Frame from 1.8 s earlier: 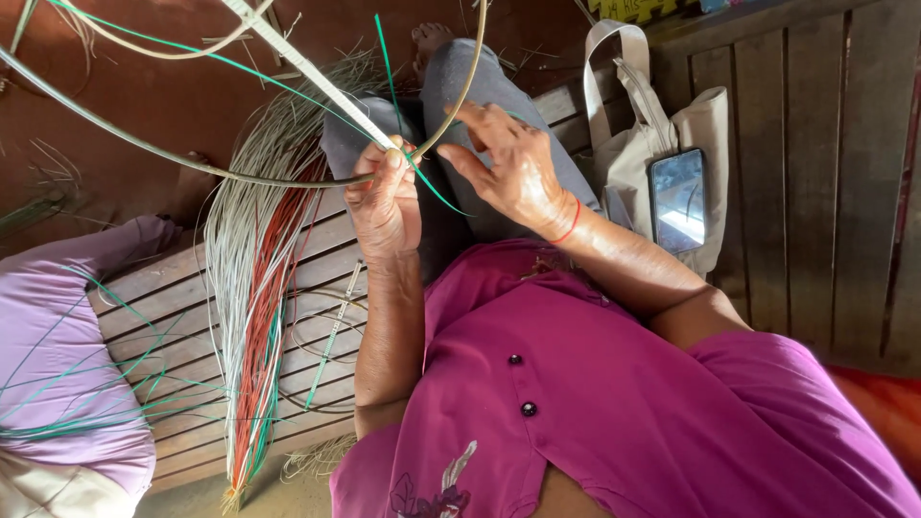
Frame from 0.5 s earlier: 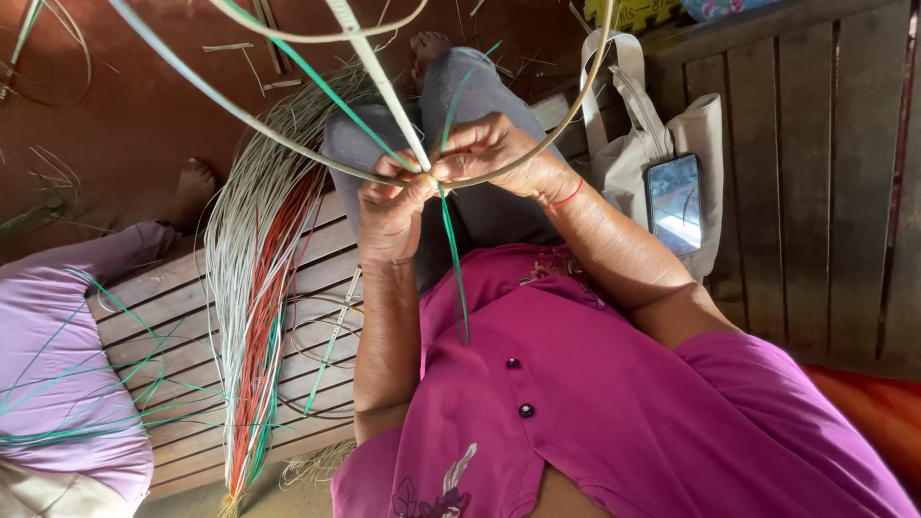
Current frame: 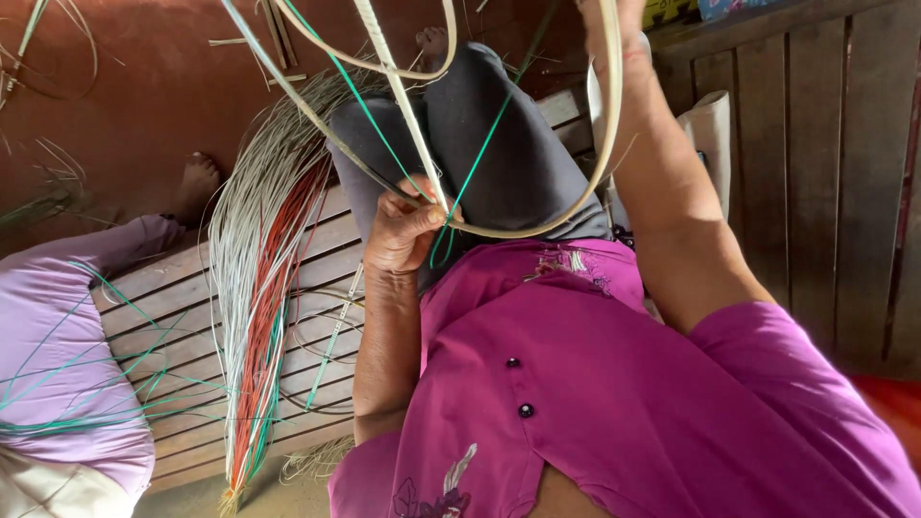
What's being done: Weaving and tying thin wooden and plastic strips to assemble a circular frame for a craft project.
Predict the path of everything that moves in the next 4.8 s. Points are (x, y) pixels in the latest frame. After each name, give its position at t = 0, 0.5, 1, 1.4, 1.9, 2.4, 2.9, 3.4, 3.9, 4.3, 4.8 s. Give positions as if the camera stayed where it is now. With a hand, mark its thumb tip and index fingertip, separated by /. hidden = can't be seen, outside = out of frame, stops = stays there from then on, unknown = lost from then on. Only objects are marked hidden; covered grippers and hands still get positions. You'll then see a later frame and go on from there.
wooden double-hoop frame with center stick: (374, 32) (358, 38) (464, 55) (472, 69) (427, 51) (425, 55) (435, 58) (440, 52) (436, 49) (442, 60) (416, 61)
thin green plastic strip: (475, 161) (454, 164) (436, 159) (480, 164) (463, 148) (463, 149) (461, 144) (481, 144) (472, 142) (475, 133) (450, 138)
left hand: (441, 214)/(435, 197) (439, 206)/(436, 188) (466, 222)/(457, 209) (472, 238)/(477, 223) (472, 212)/(473, 215) (470, 209)/(467, 201) (474, 213)/(470, 205) (477, 212)/(468, 233) (465, 211)/(464, 216) (463, 222)/(464, 219) (462, 226)/(463, 223)
right hand: outside/(555, 6) (445, 173)/(448, 183) (457, 105)/(482, 123) (474, 104)/(486, 121) (574, 64)/(566, 69) (476, 162)/(461, 151) (467, 156)/(461, 151) (481, 108)/(488, 92) (510, 73)/(487, 87) outside/(526, 3) (511, 58)/(508, 74)

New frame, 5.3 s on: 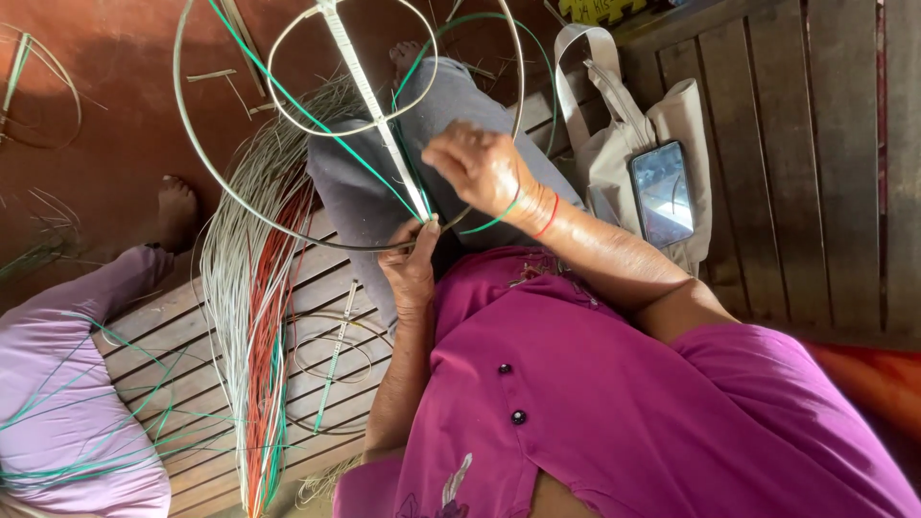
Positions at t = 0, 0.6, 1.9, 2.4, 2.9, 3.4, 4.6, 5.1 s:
wooden double-hoop frame with center stick: (355, 66) (402, 66) (404, 83) (428, 93) (435, 105) (427, 194) (406, 204) (408, 206)
thin green plastic strip: (403, 144) (386, 164) (432, 115) (438, 116) (437, 116) (426, 179) (402, 195) (400, 195)
left hand: (439, 225)/(435, 218) (437, 226)/(437, 223) (429, 229)/(428, 223) (432, 248)/(430, 241) (450, 258)/(445, 248) (302, 236)/(305, 224) (386, 167)/(372, 170) (364, 164)/(365, 163)
right hand: (429, 158)/(430, 159) (351, 141)/(346, 106) (473, 63)/(469, 79) (443, 42)/(446, 27) unknown

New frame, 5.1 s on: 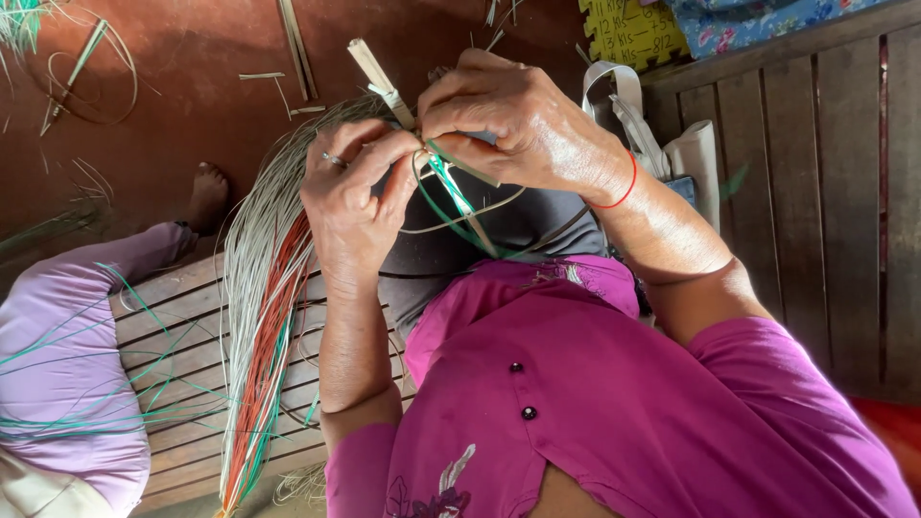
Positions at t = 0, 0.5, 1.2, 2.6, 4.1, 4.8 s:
wooden double-hoop frame with center stick: (449, 184) (457, 202) (470, 215) (480, 214) (473, 217) (471, 220)
thin green plastic strip: (443, 173) (446, 191) (447, 194) (453, 193) (453, 200) (448, 202)
left hand: (413, 144)/(415, 143) (413, 165)/(407, 164) (424, 179)/(411, 188) (423, 183)/(415, 185) (428, 183)/(432, 179) (429, 191)/(435, 178)
right hand: (423, 135)/(426, 140) (429, 162)/(428, 160) (432, 180)/(438, 170) (440, 151)/(442, 155) (418, 148)/(379, 137) (424, 164)/(429, 155)

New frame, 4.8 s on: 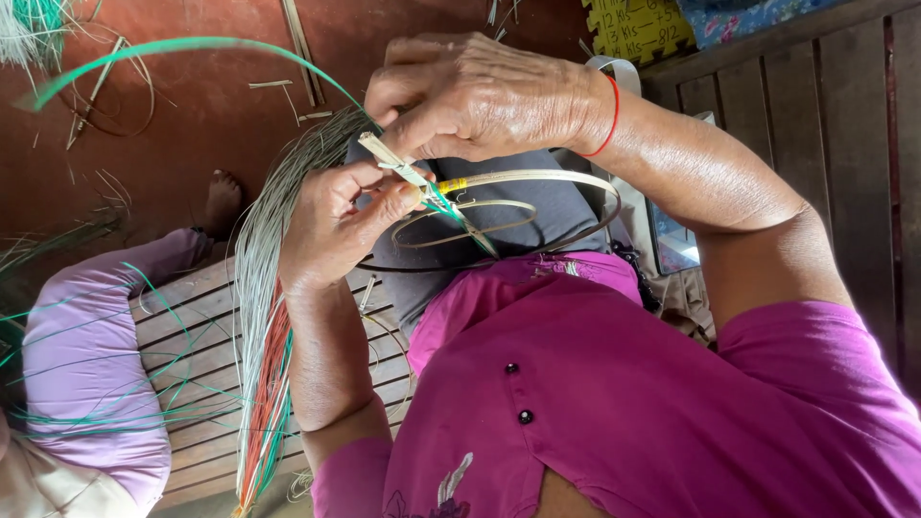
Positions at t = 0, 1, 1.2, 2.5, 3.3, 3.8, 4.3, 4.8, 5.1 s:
wooden double-hoop frame with center stick: (459, 219) (456, 211) (455, 209) (446, 205) (464, 225) (459, 236) (458, 238) (455, 227) (449, 224)
thin green plastic strip: (436, 201) (437, 193) (436, 189) hidden (443, 205) (431, 220) (434, 223) (426, 206) (424, 208)
left hand: (419, 191)/(426, 178) (406, 178)/(417, 161) (403, 169)/(418, 158) (385, 157)/(401, 157) (420, 191)/(418, 181) (405, 209)/(391, 213) (418, 221)/(396, 222) (406, 200)/(396, 196) (379, 187)/(382, 184)
right hand: (404, 164)/(414, 156) (487, 128)/(483, 132) (466, 165)/(454, 175) (385, 183)/(376, 185) (404, 158)/(420, 165) (404, 181)/(369, 210) (398, 199)/(388, 203) (424, 169)/(421, 173) (413, 202)/(403, 185)

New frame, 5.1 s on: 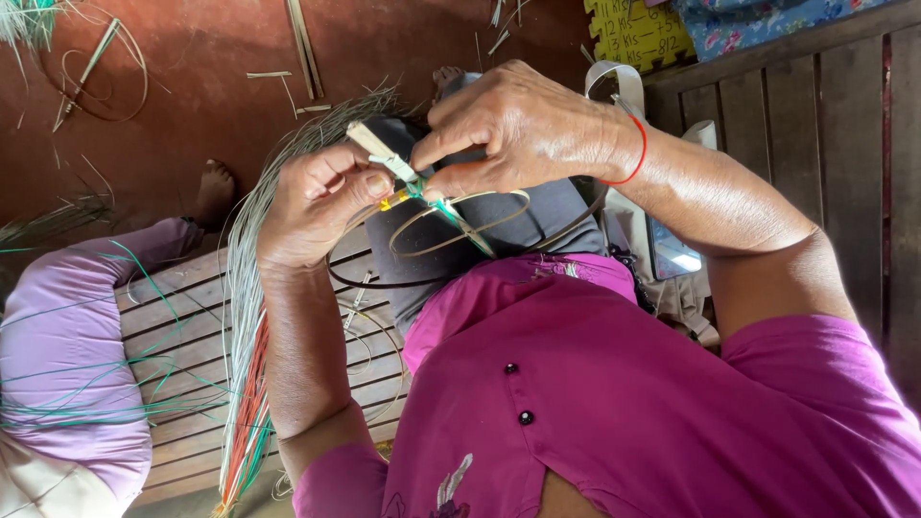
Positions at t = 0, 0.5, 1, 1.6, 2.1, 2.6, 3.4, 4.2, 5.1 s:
wooden double-hoop frame with center stick: (456, 219) (446, 174) (361, 143) (436, 153) (446, 160) (451, 159) (452, 158) (454, 161) (460, 158)
thin green plastic strip: (432, 201) (410, 140) (472, 146) (437, 142) (446, 152) (450, 152) (452, 156) (454, 161) (460, 158)
left hand: (385, 179)/(388, 177) (338, 108)/(337, 109) (241, 177)/(213, 213) (423, 234)/(424, 237) (453, 246)/(452, 254) (461, 249)/(456, 244) (448, 248)/(445, 243) (447, 248)/(448, 253) (467, 255)/(466, 254)
right hand: (423, 194)/(413, 177) (364, 83)/(381, 100) (223, 192)/(254, 187) (431, 228)/(435, 225) (459, 252)/(463, 249) (458, 240)/(466, 238) (464, 246)/(469, 244) (470, 241)/(474, 236) (465, 243)/(466, 244)

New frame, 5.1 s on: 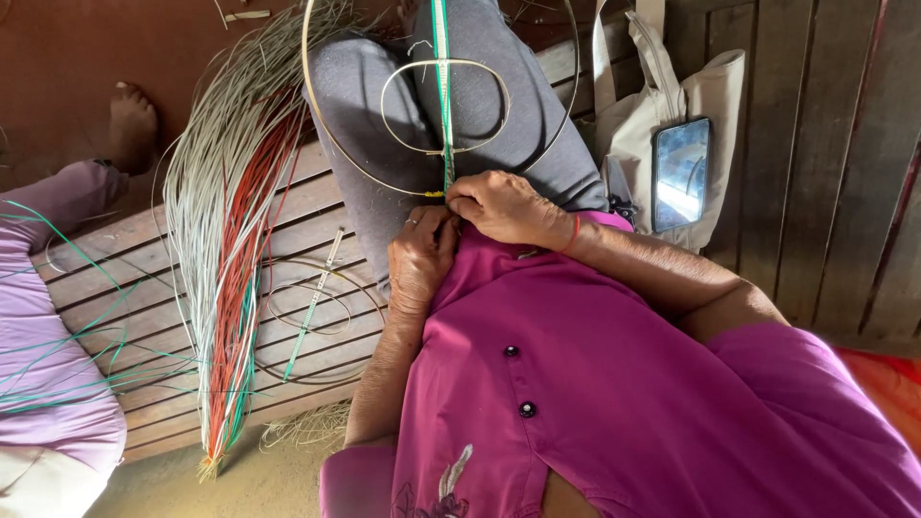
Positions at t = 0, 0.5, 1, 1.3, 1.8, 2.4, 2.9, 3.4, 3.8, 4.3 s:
left hand: (454, 219)/(453, 218) (445, 214)/(442, 199) (444, 204)/(445, 203) (448, 205)/(443, 202) (443, 210)/(438, 211) (447, 207)/(443, 206) (440, 203)/(438, 203) (436, 202)/(437, 203) (445, 193)/(441, 205) (447, 195)/(436, 206)
right hand: (451, 205)/(451, 205) (452, 206)/(445, 201) (452, 198)/(445, 194) (454, 200)/(449, 199) (452, 202)/(451, 198) (452, 202)/(451, 196) (470, 200)/(460, 199) (473, 199)/(471, 202) (474, 202)/(480, 201) (486, 207)/(490, 202)

